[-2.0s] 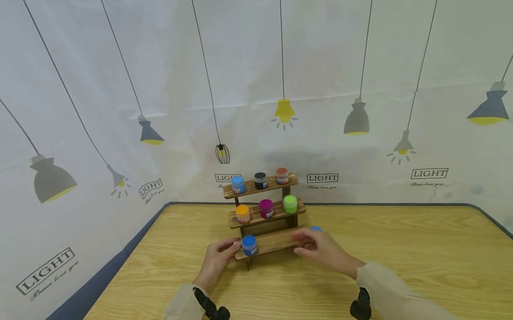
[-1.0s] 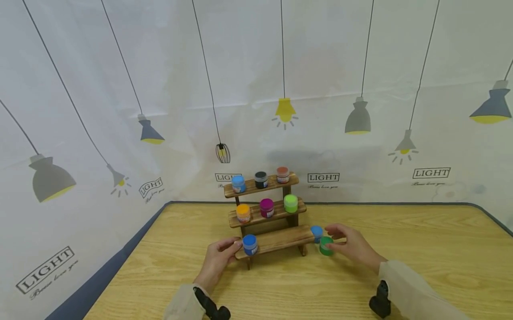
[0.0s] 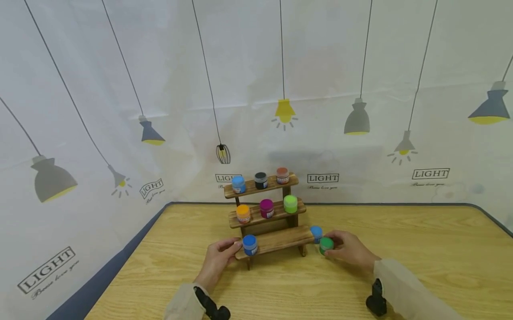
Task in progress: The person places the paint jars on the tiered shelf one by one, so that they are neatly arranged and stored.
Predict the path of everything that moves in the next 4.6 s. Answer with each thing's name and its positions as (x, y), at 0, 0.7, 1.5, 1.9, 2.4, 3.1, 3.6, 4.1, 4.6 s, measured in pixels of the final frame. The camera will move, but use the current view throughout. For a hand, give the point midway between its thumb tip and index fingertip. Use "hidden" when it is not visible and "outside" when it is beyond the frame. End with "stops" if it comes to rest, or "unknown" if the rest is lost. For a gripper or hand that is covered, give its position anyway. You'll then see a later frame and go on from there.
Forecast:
green paint jar: (326, 245) (332, 245) (323, 242) (313, 240) (295, 239) (275, 239) stops
right hand: (320, 241) (325, 239) (318, 236) (308, 235) (292, 234) (273, 234) stops

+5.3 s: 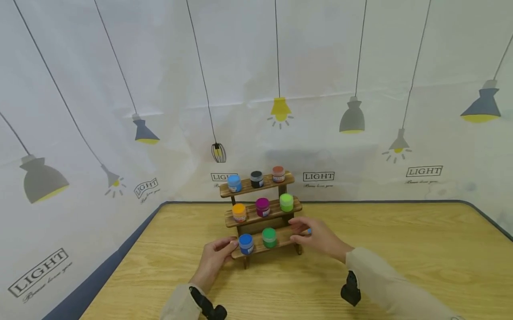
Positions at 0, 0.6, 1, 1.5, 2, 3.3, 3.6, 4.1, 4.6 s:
light blue paint jar: (309, 232) (309, 232) (309, 232) (312, 232) (312, 232) (323, 223) (322, 220) (310, 222) (298, 227)
right hand: (288, 227) (312, 216) (311, 222) (310, 228) (309, 227) (318, 220) (317, 215) (306, 217) (295, 223)

